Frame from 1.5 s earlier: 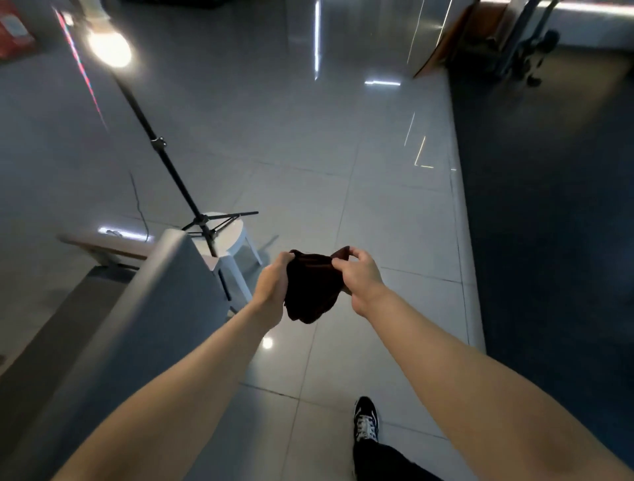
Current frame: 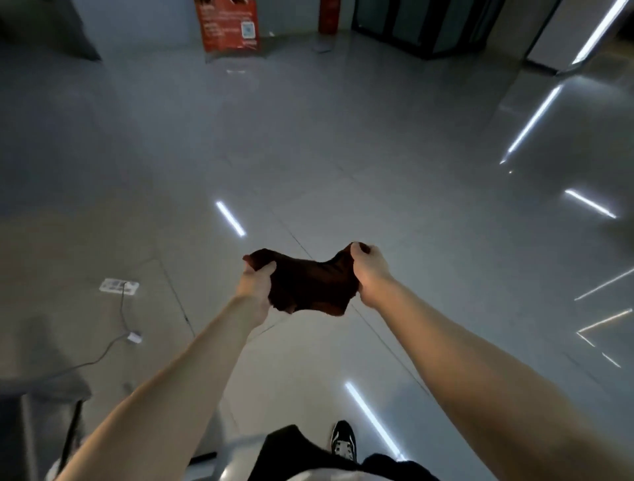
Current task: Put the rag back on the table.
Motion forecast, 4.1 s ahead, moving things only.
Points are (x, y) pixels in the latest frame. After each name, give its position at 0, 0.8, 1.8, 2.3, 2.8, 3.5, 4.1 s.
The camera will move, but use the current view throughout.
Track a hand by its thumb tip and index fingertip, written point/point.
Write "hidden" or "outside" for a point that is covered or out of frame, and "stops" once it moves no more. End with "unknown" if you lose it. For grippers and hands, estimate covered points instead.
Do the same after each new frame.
dark brown rag: (308, 284) (215, 154) (47, 100) outside outside outside outside
left hand: (275, 262)/(267, 256) (172, 145)/(159, 149) (25, 108)/(23, 116) outside outside outside outside
right hand: (353, 244)/(352, 249) (234, 123)/(235, 113) (50, 74)/(54, 79) outside outside outside outside

